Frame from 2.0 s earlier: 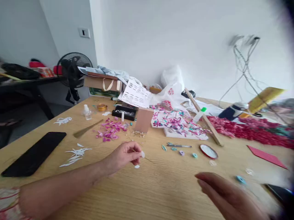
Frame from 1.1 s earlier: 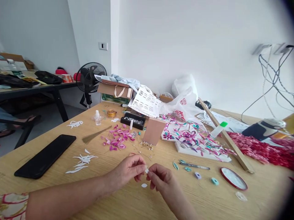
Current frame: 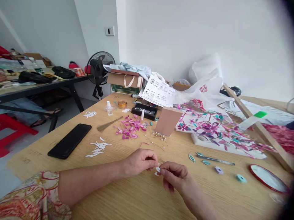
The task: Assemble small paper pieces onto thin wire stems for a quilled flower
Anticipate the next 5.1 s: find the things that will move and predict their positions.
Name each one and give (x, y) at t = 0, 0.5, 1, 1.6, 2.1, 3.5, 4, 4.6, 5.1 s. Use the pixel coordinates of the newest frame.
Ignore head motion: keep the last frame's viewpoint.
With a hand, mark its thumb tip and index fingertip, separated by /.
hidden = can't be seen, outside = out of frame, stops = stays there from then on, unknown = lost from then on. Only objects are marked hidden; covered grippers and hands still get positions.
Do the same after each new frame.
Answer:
white paper petal on thin wire: (158, 169) (157, 167) (156, 158) (154, 155) (155, 158) (156, 156) (156, 158) (153, 162) (152, 158)
left hand: (159, 164)/(156, 168) (160, 162)/(156, 167) (157, 157)/(153, 159) (155, 154)/(152, 155) (157, 159)/(153, 158) (156, 156)/(155, 156) (157, 157)/(154, 158) (157, 157)/(156, 157) (155, 154)/(154, 154)
right hand: (158, 168)/(158, 176) (158, 168)/(158, 175) (170, 160)/(169, 164) (174, 169)/(172, 171) (176, 164)/(174, 169) (165, 162)/(163, 163) (169, 161)/(166, 163) (172, 167)/(166, 161) (169, 169)/(162, 163)

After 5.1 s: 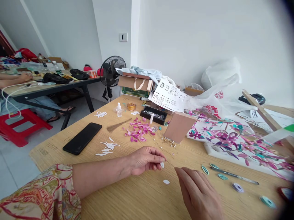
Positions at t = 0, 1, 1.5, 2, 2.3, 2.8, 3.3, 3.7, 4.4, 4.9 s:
white paper petal on thin wire: (162, 164) (165, 174) (165, 175) (164, 175) (165, 173) (163, 167) (164, 168) (165, 172) (164, 174) (167, 171)
left hand: (167, 160)/(165, 160) (173, 171)/(168, 171) (173, 171)/(167, 172) (172, 171)/(169, 171) (172, 169)/(167, 170) (169, 163)/(165, 163) (170, 164)/(166, 165) (173, 170)/(168, 170) (172, 171)/(168, 172) (172, 167)/(168, 165)
right hand: (181, 178)/(173, 170) (173, 173)/(170, 177) (175, 174)/(171, 176) (174, 174)/(172, 179) (177, 175)/(175, 179) (190, 172)/(189, 177) (182, 172)/(178, 166) (175, 171)/(171, 176) (176, 174)/(173, 178) (177, 170)/(176, 176)

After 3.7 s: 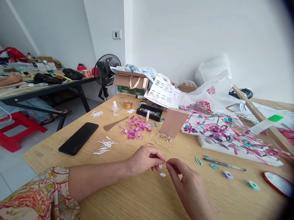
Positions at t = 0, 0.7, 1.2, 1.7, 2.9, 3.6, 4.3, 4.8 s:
white paper petal on thin wire: (161, 166) (160, 168) (163, 164) (166, 162) stops
left hand: (168, 163)/(164, 164) (167, 164)/(164, 165) (167, 160)/(164, 158) (166, 159)/(164, 158) (166, 159)/(165, 156) (167, 162)/(165, 164) (166, 161)/(164, 164) (168, 163)/(167, 162)

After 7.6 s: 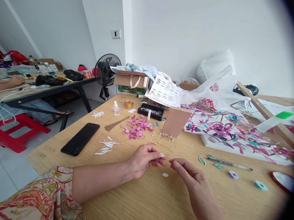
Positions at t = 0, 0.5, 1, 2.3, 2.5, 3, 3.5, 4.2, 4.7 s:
white paper petal on thin wire: (162, 155) (166, 161) (165, 162) (165, 162) (165, 161) (164, 162) (163, 159) (166, 165) (166, 166)
left hand: (165, 154)/(162, 157) (168, 159)/(164, 162) (168, 160)/(164, 163) (167, 158)/(163, 162) (167, 158)/(163, 162) (167, 158)/(163, 163) (167, 157)/(161, 158) (169, 162)/(164, 164) (170, 162)/(165, 165)
right hand: (174, 162)/(169, 165) (167, 163)/(168, 168) (165, 163)/(167, 169) (166, 163)/(167, 170) (166, 162)/(168, 169) (165, 164)/(166, 170) (192, 160)/(190, 159) (170, 168)/(167, 171) (168, 165)/(167, 173)

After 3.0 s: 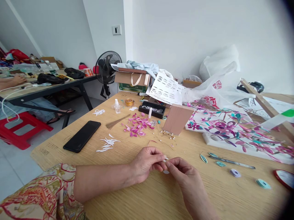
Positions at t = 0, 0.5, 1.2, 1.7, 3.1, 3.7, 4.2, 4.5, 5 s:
white paper petal on thin wire: (165, 159) (164, 156) (167, 163) (167, 163) (167, 165) stops
left hand: (168, 156)/(164, 160) (168, 154)/(162, 156) (170, 159)/(165, 161) (171, 159)/(166, 162) (170, 164)/(169, 166) (170, 163)/(168, 166) (171, 165)/(170, 167) (171, 166)/(169, 167) (171, 165)/(168, 165)
right hand: (166, 161)/(167, 168) (193, 158)/(192, 156) (171, 165)/(168, 169) (168, 163)/(168, 170) (169, 165)/(168, 173) (170, 165)/(168, 172) (170, 165)/(168, 174) (170, 165)/(170, 175) (177, 169)/(178, 176)

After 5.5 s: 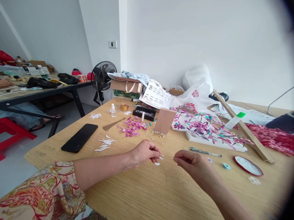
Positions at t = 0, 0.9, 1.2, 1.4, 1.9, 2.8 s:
white paper petal on thin wire: (162, 157) (162, 161) (167, 166) (171, 171) (169, 169) (184, 150)
left hand: (164, 155)/(161, 156) (165, 159)/(162, 160) (170, 165)/(166, 166) (173, 169)/(169, 170) (171, 168)/(167, 170) (186, 149)/(182, 148)
right hand: (175, 158)/(176, 164) (243, 197)/(239, 203) outside outside (280, 219)/outside (190, 165)/(193, 173)

